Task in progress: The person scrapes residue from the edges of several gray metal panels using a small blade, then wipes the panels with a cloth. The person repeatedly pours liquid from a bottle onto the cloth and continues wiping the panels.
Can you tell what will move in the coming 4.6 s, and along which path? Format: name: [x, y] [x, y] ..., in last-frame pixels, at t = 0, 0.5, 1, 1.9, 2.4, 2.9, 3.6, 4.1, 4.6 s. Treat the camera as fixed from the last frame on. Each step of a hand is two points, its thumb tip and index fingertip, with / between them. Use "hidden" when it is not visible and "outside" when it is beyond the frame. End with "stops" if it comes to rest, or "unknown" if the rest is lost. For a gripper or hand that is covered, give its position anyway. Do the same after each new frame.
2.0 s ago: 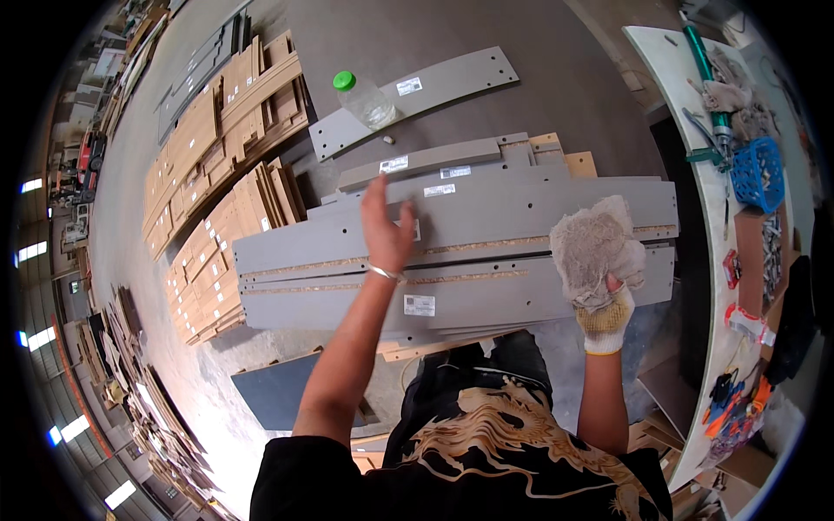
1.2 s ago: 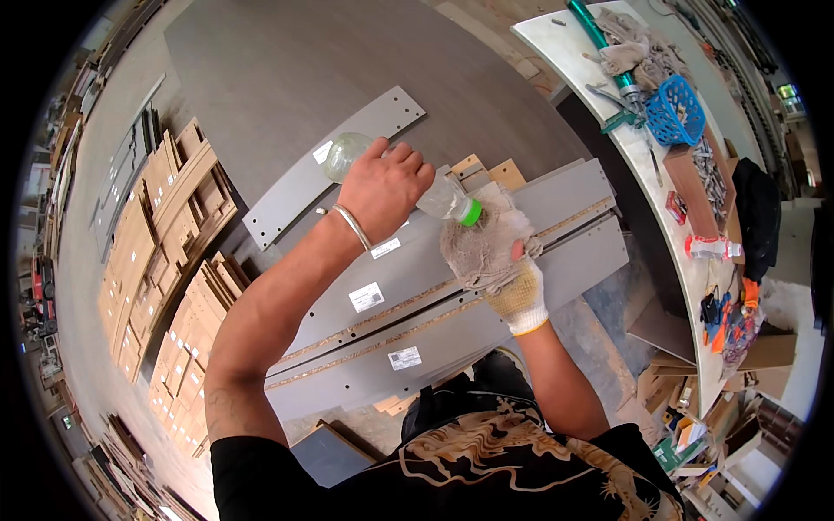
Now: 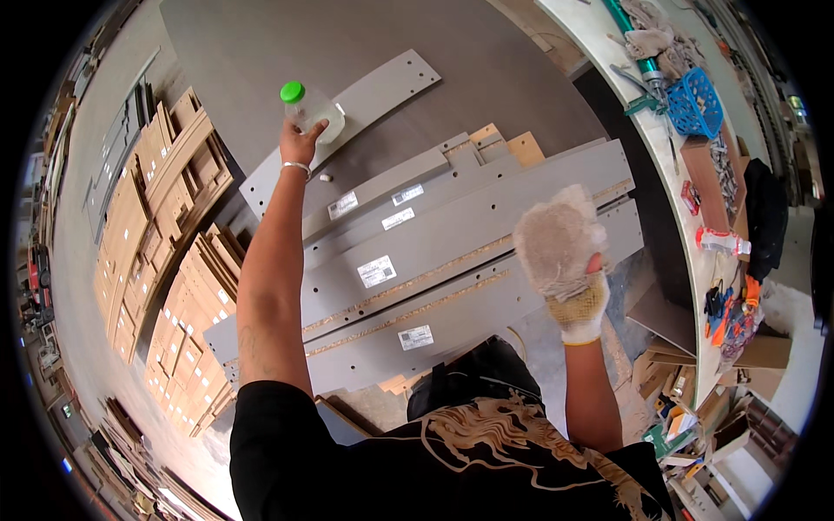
gray wiping cloth: [560, 240] [383, 309] [497, 244] [380, 300] [470, 257] [440, 283] [432, 276] [468, 272] [441, 336]
left hand: [325, 122]/[304, 114] [328, 292]/[300, 270] unknown
right hand: [599, 255]/[571, 230] [406, 327]/[392, 296] [466, 286]/[463, 251] [410, 320]/[394, 291] [481, 278]/[463, 256] [421, 309]/[415, 273] [441, 291]/[436, 258] [466, 299]/[465, 265] [447, 365]/[440, 339]

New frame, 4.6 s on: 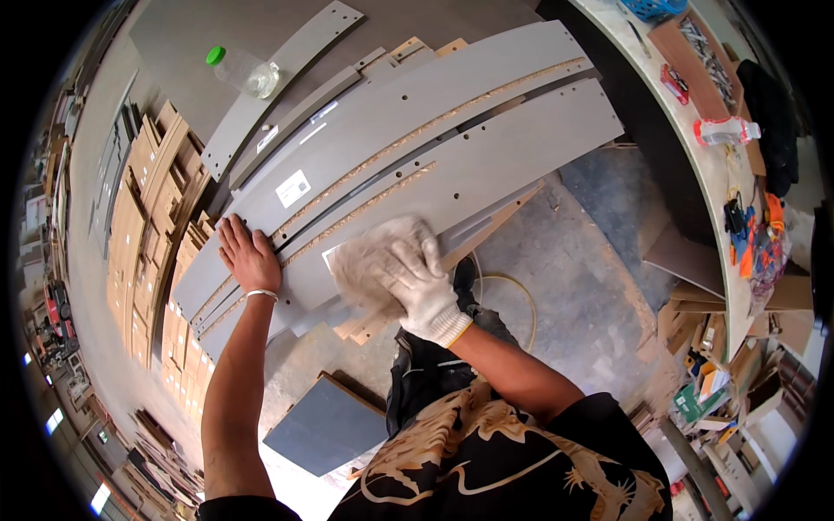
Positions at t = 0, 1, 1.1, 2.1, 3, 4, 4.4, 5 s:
gray wiping cloth: [379, 263] [440, 200] [470, 183] [530, 113] [494, 122] [544, 106] [555, 114] [462, 141]
left hand: [256, 231]/[231, 214] [253, 240]/[230, 222] [253, 241]/[230, 222] [250, 245]/[225, 230] [249, 247]/[224, 233] unknown
right hand: [396, 299]/[375, 265] [473, 223]/[468, 185] [508, 193]/[512, 156] [530, 111]/[537, 89] [510, 132]/[515, 99] [498, 160]/[507, 121] [508, 142]/[517, 117] [481, 146]/[482, 117]

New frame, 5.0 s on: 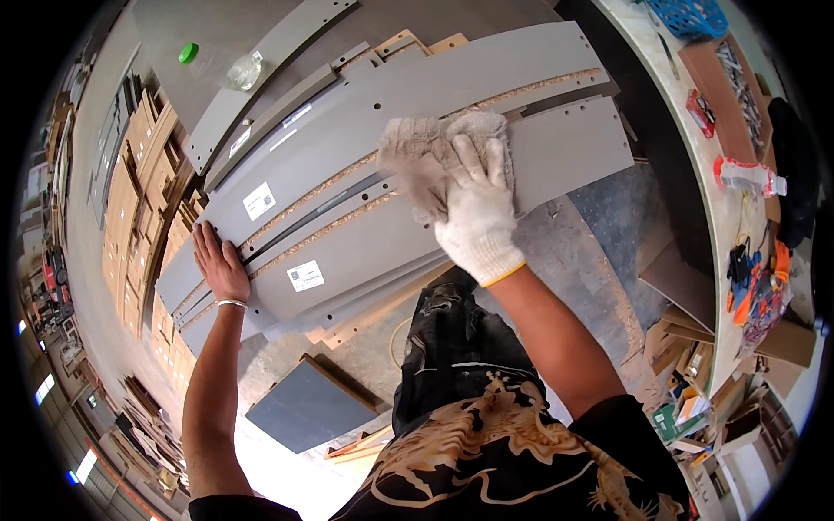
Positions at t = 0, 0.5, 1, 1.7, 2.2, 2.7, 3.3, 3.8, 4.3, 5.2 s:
gray wiping cloth: [443, 159] [561, 108] [414, 167] [343, 225] [407, 182] [461, 161] [411, 198] [567, 113] [431, 177] [497, 149]
right hand: [464, 166]/[469, 131] [516, 137]/[525, 106] [407, 196]/[403, 152] [368, 243]/[342, 214] [433, 199]/[418, 156] [490, 188]/[477, 147] [433, 233]/[418, 188] [581, 159]/[573, 108] [482, 201]/[441, 175] [524, 165]/[484, 147]

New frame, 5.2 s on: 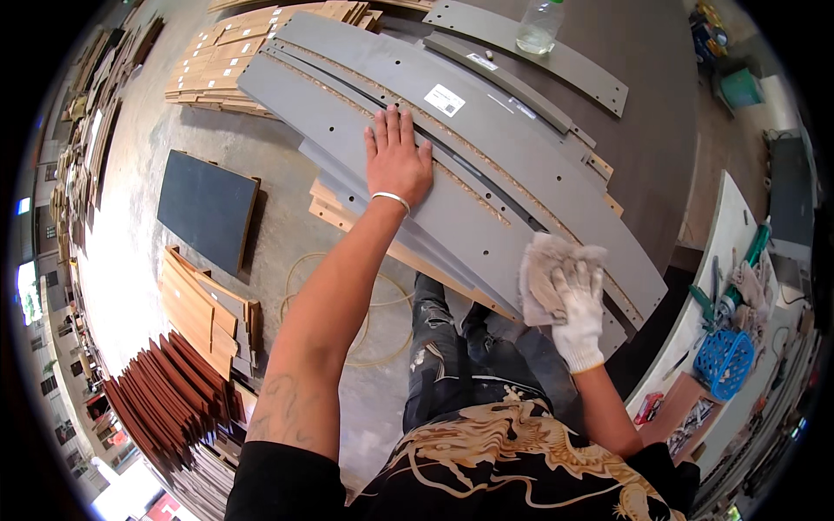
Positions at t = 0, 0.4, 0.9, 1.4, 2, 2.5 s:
gray wiping cloth: [555, 276] [475, 190] [451, 151] [330, 86] [457, 276] [544, 420]
left hand: [425, 140]/[402, 109] [422, 146]/[403, 113] [409, 169]/[377, 128] [409, 248]/[422, 207] [384, 298]/[399, 284] [400, 219]/[429, 179]
right hand: [551, 301]/[553, 267] [484, 230]/[474, 189] [452, 192]/[440, 152] [335, 112]/[329, 82] [459, 306]/[452, 275] [550, 419]/[550, 410]

